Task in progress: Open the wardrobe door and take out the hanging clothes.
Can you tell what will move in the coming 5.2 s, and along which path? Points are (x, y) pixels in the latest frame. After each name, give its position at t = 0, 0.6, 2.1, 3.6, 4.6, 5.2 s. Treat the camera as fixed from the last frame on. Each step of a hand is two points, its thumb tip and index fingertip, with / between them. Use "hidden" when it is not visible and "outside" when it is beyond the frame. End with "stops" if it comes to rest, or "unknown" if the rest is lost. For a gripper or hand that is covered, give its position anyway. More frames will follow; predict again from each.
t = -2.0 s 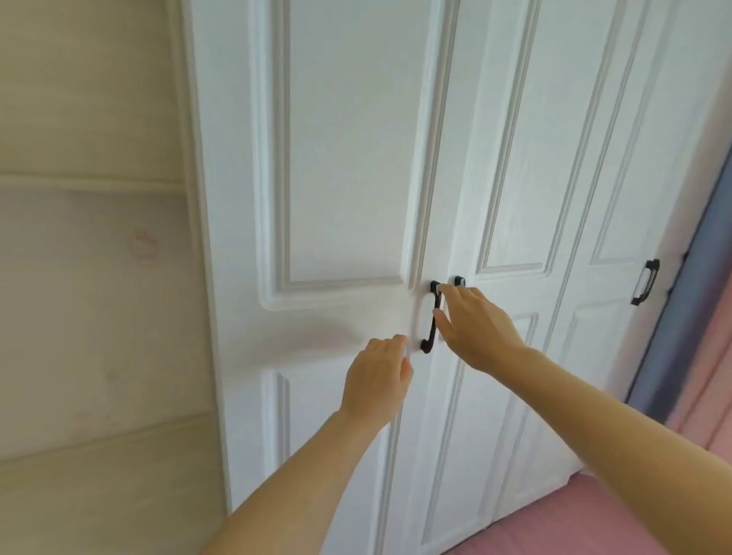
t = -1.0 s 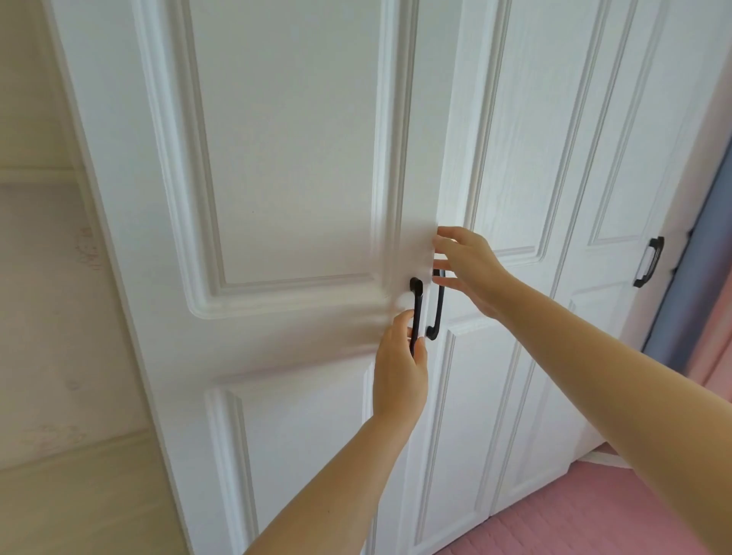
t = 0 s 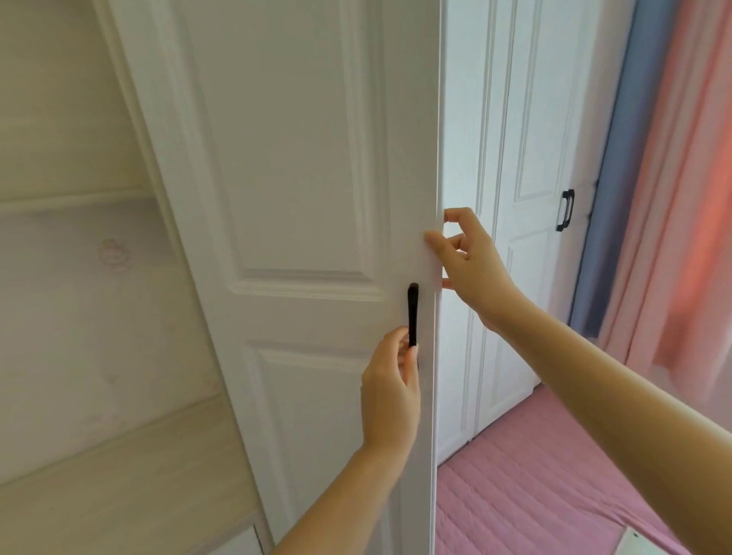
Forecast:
white wardrobe door: (315, 275) (232, 368) (160, 432) (101, 260) stops
camouflage jacket and white shirt on hangers: hidden hidden (281, 419) (281, 419) (304, 386) (309, 360)
left hand: (412, 347)/(411, 333) (345, 470)/(318, 425) outside/(117, 508) (275, 305)/(263, 285) (292, 281)/(282, 276) (290, 250)/(291, 251)
right hand: (429, 228)/(433, 219) (338, 316)/(334, 301) (163, 446)/(153, 336) (290, 293)/(285, 272) (317, 283)/(314, 272) (308, 258)/(309, 255)

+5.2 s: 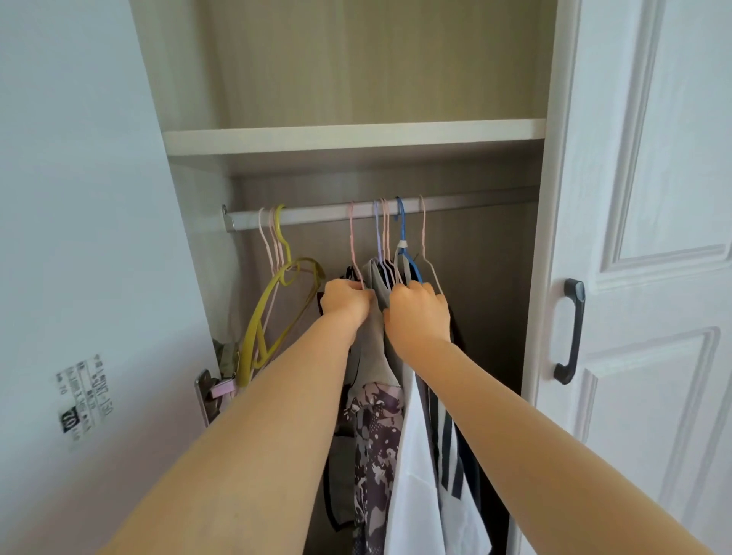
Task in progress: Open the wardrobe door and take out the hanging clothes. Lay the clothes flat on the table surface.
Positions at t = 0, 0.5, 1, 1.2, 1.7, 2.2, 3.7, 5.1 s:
camouflage jacket and white shirt on hangers: (387, 435) (381, 431) (392, 446) (403, 470) outside outside hidden hidden
left hand: (371, 290)/(373, 291) (352, 271)/(363, 263) (364, 274)/(366, 273) (371, 293)/(377, 293) (411, 387)/(424, 396) unknown
right hand: (394, 306)/(397, 301) (385, 302)/(384, 293) (402, 303)/(398, 289) (412, 328)/(412, 306) (518, 458)/(484, 449) unknown

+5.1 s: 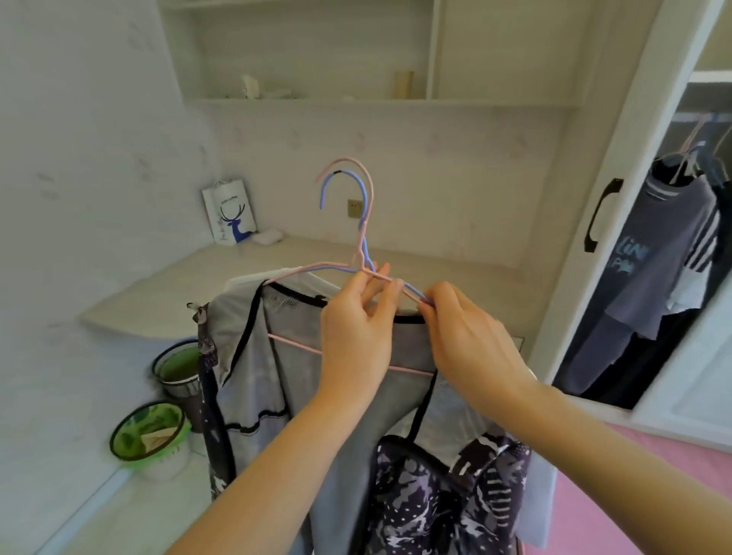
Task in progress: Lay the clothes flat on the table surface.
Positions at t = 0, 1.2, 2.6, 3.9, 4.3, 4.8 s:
camouflage jacket and white shirt on hangers: (360, 446) (240, 294) (197, 241) (224, 272) (229, 280) (230, 282)
left hand: (400, 280)/(402, 276) (177, 235)/(178, 240) (155, 203)/(156, 204) (191, 245)/(190, 249) (194, 250)/(191, 254) (196, 254)/(193, 257)
right hand: (417, 302)/(430, 316) (267, 219)/(273, 227) (222, 195)/(222, 194) (235, 237)/(237, 240) (239, 241)/(241, 244) (241, 247)/(241, 246)

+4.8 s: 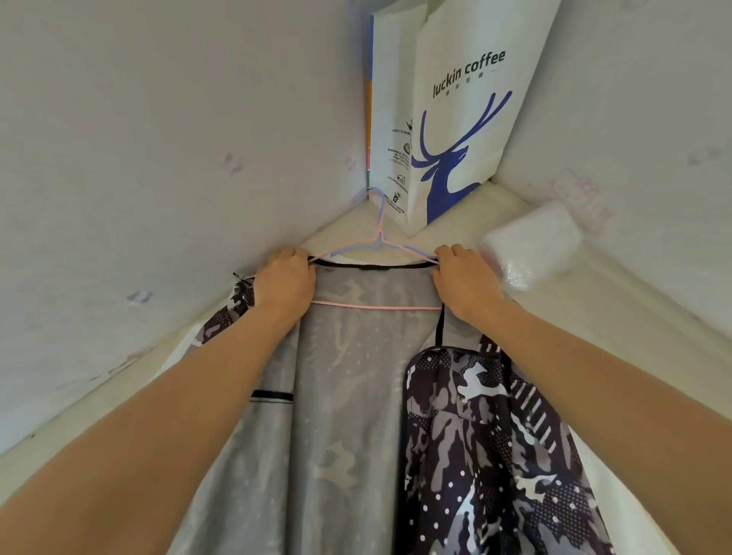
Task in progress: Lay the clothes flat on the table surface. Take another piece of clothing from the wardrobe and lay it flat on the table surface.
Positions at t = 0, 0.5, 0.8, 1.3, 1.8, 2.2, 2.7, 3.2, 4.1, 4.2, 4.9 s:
camouflage jacket and white shirt on hangers: (377, 418) (359, 454) (350, 511) outside outside outside outside hidden hidden hidden hidden
left hand: (309, 262)/(302, 258) (328, 334)/(316, 297) (344, 431)/(332, 381) outside outside unknown
right hand: (442, 268)/(442, 258) (431, 337)/(445, 300) (422, 444)/(439, 388) outside outside unknown

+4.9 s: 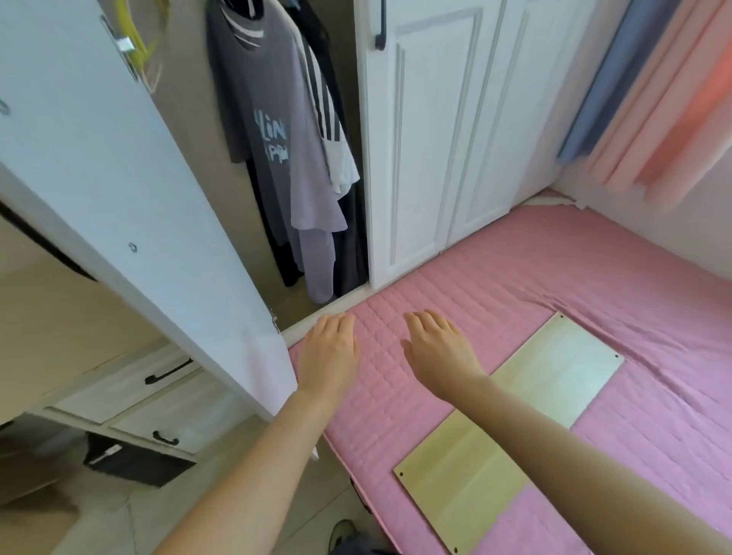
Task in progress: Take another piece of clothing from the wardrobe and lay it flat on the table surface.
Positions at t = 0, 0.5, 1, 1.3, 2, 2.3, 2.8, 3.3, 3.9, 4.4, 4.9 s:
purple T-shirt and striped white shirt on hangers: (292, 143) (292, 143) (292, 143) (292, 143) (299, 153) (289, 154) (272, 153) (271, 148) (307, 179) (345, 230) (373, 281)
left hand: (350, 340)/(350, 322) (331, 187)/(325, 171) (294, 74)/(286, 52) (293, 49)/(287, 24) (265, 34)/(258, 21) (248, 14)/outside outside outside (239, 21)/(245, 17) (307, 82)/(269, 69) (305, 85)/(320, 75)
right hand: (408, 346)/(415, 325) (376, 204)/(381, 186) (345, 95)/(346, 90) (323, 47)/(322, 34) (288, 33)/(290, 22) (279, 27)/(278, 17) (259, 13)/(256, 13) outside (295, 30)/(290, 22) (357, 68)/(346, 82) (415, 115)/(395, 124)

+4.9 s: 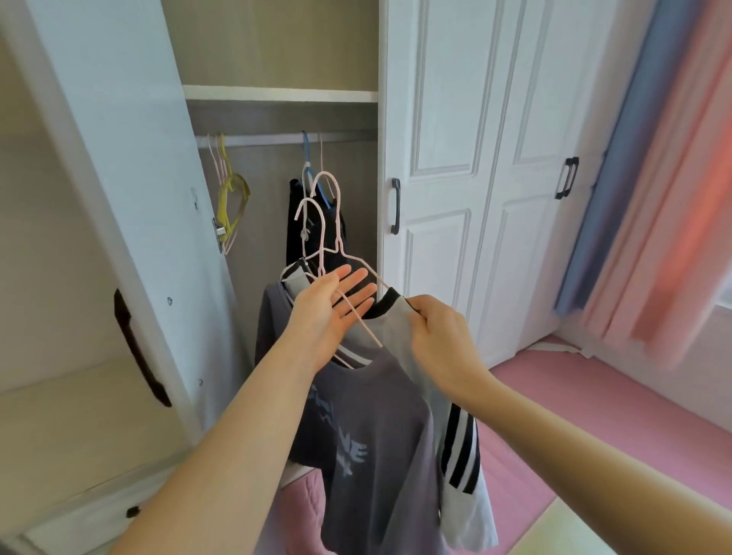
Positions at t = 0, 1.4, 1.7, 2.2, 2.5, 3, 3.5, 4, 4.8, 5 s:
purple T-shirt and striped white shirt on hangers: (377, 423) outside outside hidden hidden hidden hidden hidden hidden hidden
left hand: (338, 276)/(349, 267) outside outside unknown
right hand: (411, 304)/(398, 306) outside unknown

